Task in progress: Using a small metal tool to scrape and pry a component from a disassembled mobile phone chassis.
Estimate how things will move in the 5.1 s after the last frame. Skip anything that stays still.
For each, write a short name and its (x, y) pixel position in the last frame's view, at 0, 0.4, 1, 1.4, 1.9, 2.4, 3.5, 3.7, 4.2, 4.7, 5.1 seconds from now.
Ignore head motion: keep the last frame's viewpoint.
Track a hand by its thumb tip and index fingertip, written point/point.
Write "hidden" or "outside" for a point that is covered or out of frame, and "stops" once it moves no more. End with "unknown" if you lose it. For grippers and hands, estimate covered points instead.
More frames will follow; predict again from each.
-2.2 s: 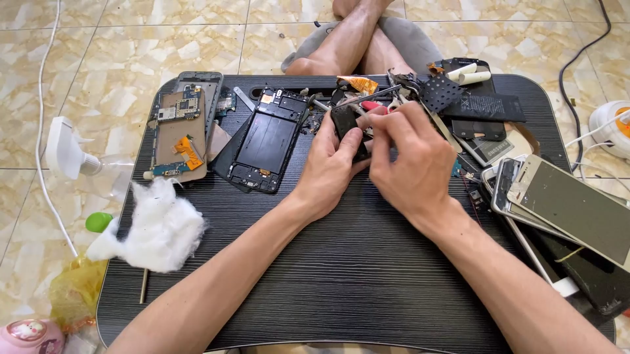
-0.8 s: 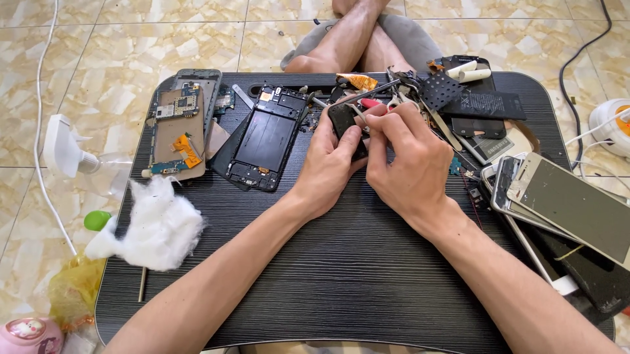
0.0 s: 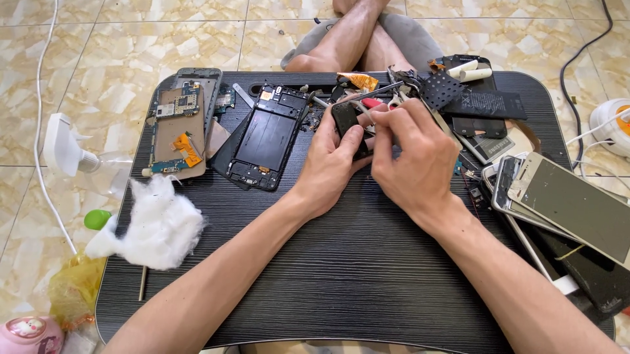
small metal scraping tool: (367, 112) (371, 111) (370, 110) (359, 109) (369, 111) (371, 110) (383, 107) (376, 108) (353, 119) (366, 116) (389, 99)
right hand: (380, 117)/(375, 122) (386, 118)/(380, 120) (384, 116)/(380, 118) (375, 119)/(366, 120) (385, 116)/(378, 119) (384, 115)/(380, 117) (397, 115)/(389, 115) (390, 116)/(384, 117) (368, 129)/(362, 129) (382, 121)/(374, 122) (401, 107)/(395, 103)

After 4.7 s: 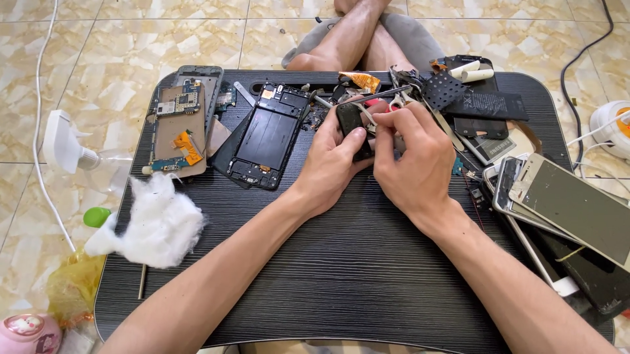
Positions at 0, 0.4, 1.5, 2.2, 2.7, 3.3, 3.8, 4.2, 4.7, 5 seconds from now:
black L-shaped phone component: (350, 121) (347, 118) (343, 117) (343, 118) (357, 95) (346, 97) (351, 104) stops
small metal scraping tool: (368, 115) (392, 98) (386, 117) (387, 117) (425, 99) (377, 105) (360, 113) (356, 115) (355, 116) (361, 112)
left hand: (363, 130)/(367, 98) (360, 125)/(356, 93) (337, 98)/(352, 104) (333, 93)/(342, 103) (327, 85)/(341, 84) (337, 113)/(332, 84) (345, 117)/(339, 89) stops
right hand: (384, 120)/(376, 121) (404, 106)/(397, 102) (369, 123)/(378, 139) (371, 120)/(385, 148) (404, 98)/(402, 132) (381, 114)/(381, 103) (371, 122)/(366, 114) (369, 126)/(361, 116) (369, 125)/(361, 117) (374, 123)/(367, 115)

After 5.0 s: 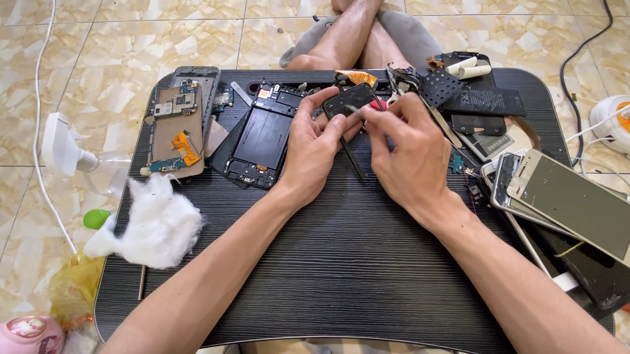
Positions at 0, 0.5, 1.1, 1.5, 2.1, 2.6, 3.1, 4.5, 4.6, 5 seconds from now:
black L-shaped phone component: (346, 100) (347, 101) (347, 100) (349, 100) (347, 101) (347, 101) (345, 99) (374, 103) (371, 105) (362, 105)
small metal scraping tool: (357, 110) (358, 108) (354, 110) (360, 104) (365, 101) (361, 101) (377, 96) (415, 90) (412, 92) (373, 102)
left hand: (343, 116)/(336, 86) (342, 116)/(337, 87) (343, 116)/(337, 87) (344, 116)/(339, 86) (343, 117)/(337, 89) (344, 117)/(336, 88) (341, 113)/(332, 87) (355, 102)/(359, 102) (364, 119)/(369, 96) (358, 118)/(365, 95)
right hand: (370, 121)/(363, 113) (372, 118)/(364, 110) (370, 117)/(362, 109) (374, 117)/(365, 106) (383, 117)/(372, 104) (380, 119)/(368, 105) (392, 109)/(381, 94) (407, 95)/(411, 78) (406, 99)/(407, 83) (389, 109)/(376, 96)

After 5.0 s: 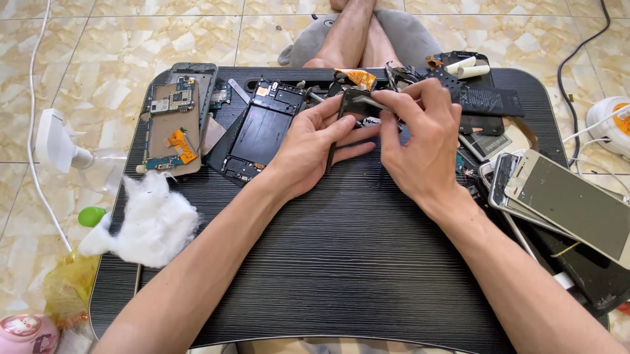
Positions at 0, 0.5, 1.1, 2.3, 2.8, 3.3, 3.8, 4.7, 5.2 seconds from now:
small metal scraping tool: (372, 101) (367, 102) (364, 108) (357, 109) (359, 112) (360, 106) (351, 113) (351, 114) (348, 122)
left hand: (357, 117)/(364, 93) (359, 127)/(367, 97) stops
right hand: (388, 108)/(375, 95) (381, 108)/(369, 98) (381, 110)/(367, 108) (377, 114)/(362, 108) (376, 113)/(359, 107) (378, 112)/(361, 104) (375, 115)/(356, 109) (375, 116)/(355, 112) (371, 121)/(351, 121)

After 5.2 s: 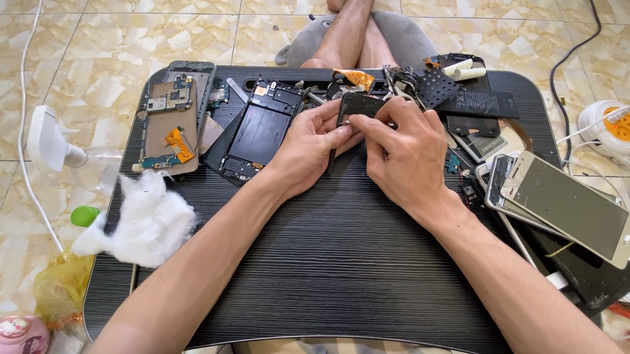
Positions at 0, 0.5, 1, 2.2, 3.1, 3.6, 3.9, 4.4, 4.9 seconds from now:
small metal scraping tool: (348, 122) (350, 112) (348, 123) (354, 110) (345, 127) (349, 122) (348, 121) (346, 125) (343, 130)
left hand: (357, 127)/(362, 93) (359, 134)/(363, 95) (350, 146)/(357, 92) stops
right hand: (371, 122)/(351, 121) (374, 115)/(356, 112) (371, 124)/(353, 121) (378, 110)/(360, 108) (366, 124)/(349, 127) (371, 124)/(351, 123) (371, 122)/(351, 122) (366, 124)/(349, 126) (363, 130)/(347, 130)

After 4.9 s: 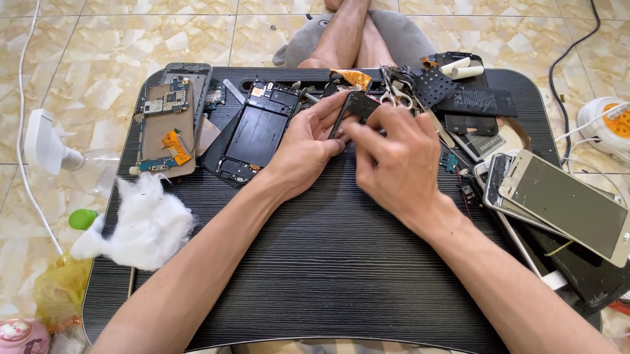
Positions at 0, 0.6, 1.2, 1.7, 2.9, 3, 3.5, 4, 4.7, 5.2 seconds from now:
small metal scraping tool: (341, 131) (345, 120) (336, 130) (330, 146) (335, 128) (334, 131) (332, 138) (336, 129) (338, 135) (328, 144)
left hand: (344, 147)/(351, 88) (341, 147)/(353, 89) (333, 115)/(345, 92) stops
right hand: (361, 130)/(344, 130) (369, 119)/(350, 118) (358, 127)/(344, 132) (348, 143)/(336, 149) (357, 125)/(343, 130) (357, 129)/(341, 132) (353, 142)/(340, 141) (356, 131)/(342, 131) (359, 137)/(345, 136) (344, 145)/(333, 147)

